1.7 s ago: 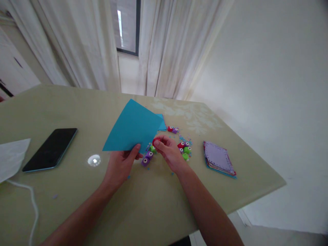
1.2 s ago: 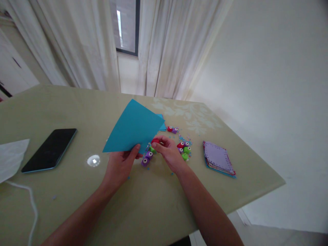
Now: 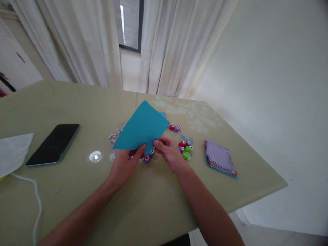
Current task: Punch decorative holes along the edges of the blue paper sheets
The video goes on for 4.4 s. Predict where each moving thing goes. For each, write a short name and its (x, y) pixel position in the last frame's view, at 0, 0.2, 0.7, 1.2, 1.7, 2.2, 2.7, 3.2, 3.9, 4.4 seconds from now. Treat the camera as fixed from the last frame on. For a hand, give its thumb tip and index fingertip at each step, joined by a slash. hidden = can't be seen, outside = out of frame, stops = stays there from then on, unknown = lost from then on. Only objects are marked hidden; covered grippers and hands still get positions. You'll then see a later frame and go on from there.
blue paper sheet: (143, 128) (142, 128) (139, 125) (135, 124) (135, 125) (136, 124) (137, 125) (138, 125) (142, 128) (142, 131)
red craft punch: (156, 143) (156, 143) (165, 135) (159, 143) stops
red craft punch: hidden hidden hidden hidden (169, 140) (162, 136) (160, 138) (157, 140) (157, 141) (156, 143)
right hand: (153, 141)/(155, 145) (153, 141)/(156, 146) (164, 132)/(163, 132) (159, 145)/(156, 141) (167, 141)/(166, 141) (163, 133)/(162, 132) (154, 142)/(156, 136) (153, 143)/(157, 137) (156, 139)/(155, 139) (154, 140)/(155, 139)

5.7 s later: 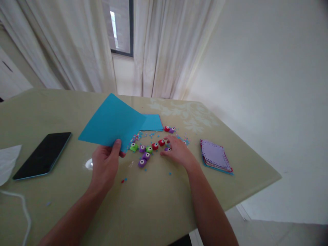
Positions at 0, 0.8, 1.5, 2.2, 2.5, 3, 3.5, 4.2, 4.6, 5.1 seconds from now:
blue paper sheet: (113, 124) (111, 123) (117, 124) (129, 129) (128, 129) (137, 134) (136, 133) (127, 128) stops
red craft punch: (155, 146) (139, 142) (140, 142) hidden hidden hidden hidden hidden hidden hidden
red craft punch: (162, 143) (143, 147) stops
purple craft punch: (178, 150) (178, 150) (162, 146) (155, 142) (156, 143) (155, 144) (154, 144) (157, 149) stops
red craft punch: (178, 145) (178, 145) (178, 145) (178, 145) (178, 145) (178, 145) (178, 145) (178, 145) (179, 144) (164, 137)
green craft punch: (150, 150) (138, 154) stops
purple craft punch: (142, 149) (133, 151) hidden hidden hidden hidden hidden hidden hidden hidden
purple craft punch: (168, 149) (148, 152) stops
left hand: (121, 140)/(121, 149) (122, 140)/(121, 149) (133, 143)/(131, 149) (139, 148)/(137, 157) (139, 148)/(137, 157) (143, 151)/(140, 161) (145, 152)/(142, 160) (137, 146)/(134, 160) stops
right hand: (162, 153)/(163, 142) (140, 148)/(142, 134) (162, 150)/(159, 145) (153, 140)/(152, 141) (152, 142)/(153, 143) (154, 140)/(154, 144) (152, 140)/(154, 146) (155, 151)/(156, 146) (178, 146)/(178, 144) (160, 141)/(163, 133)

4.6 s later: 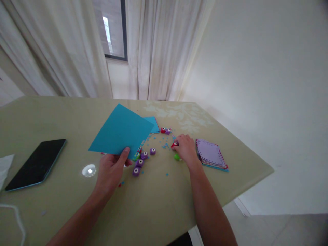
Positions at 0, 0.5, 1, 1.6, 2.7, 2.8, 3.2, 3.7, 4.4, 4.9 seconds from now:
blue paper sheet: (121, 131) (123, 132) (124, 133) (127, 134) (136, 138) (136, 138) (136, 138) (128, 135) (122, 132) (121, 132)
red craft punch: (175, 145) (159, 139) (156, 140) (152, 143) (151, 144) (151, 144) (151, 143) (157, 137) (157, 148) (157, 148)
red craft punch: (163, 130) (163, 130) (163, 130) (163, 130) (163, 130) (163, 130) (163, 130) (163, 130) (163, 130) (156, 134)
left hand: (130, 149)/(130, 161) (131, 149)/(129, 162) (131, 150)/(130, 163) (133, 150)/(132, 164) (137, 153)/(134, 162) (137, 153)/(135, 163) (137, 153)/(135, 166) (135, 151)/(133, 162) (130, 147)/(129, 158) (129, 147)/(128, 157)
right hand: (174, 146)/(174, 144) (155, 143)/(158, 134) (153, 143)/(154, 138) (151, 146)/(151, 141) (151, 143)/(151, 145) (151, 143)/(150, 146) (151, 142)/(151, 146) (156, 137)/(157, 136) (164, 132)/(163, 128) (155, 135)/(157, 134)

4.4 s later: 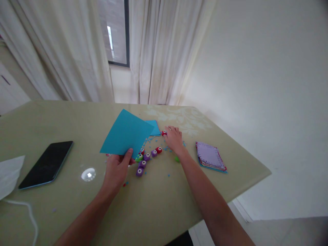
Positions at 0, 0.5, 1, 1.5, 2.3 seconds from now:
blue paper sheet: (127, 135) (126, 135) (134, 134) (119, 132) (121, 132)
red craft punch: (164, 133) (158, 137) (145, 206) (149, 197) (153, 187)
left hand: (134, 149)/(133, 159) (134, 149)/(132, 159) (132, 150)/(132, 162) (125, 146)/(126, 158) (128, 147)/(128, 157)
right hand: (165, 135)/(164, 131) (157, 138)/(159, 137) (143, 161)/(146, 151) outside/(120, 227) (148, 192)/(148, 185)

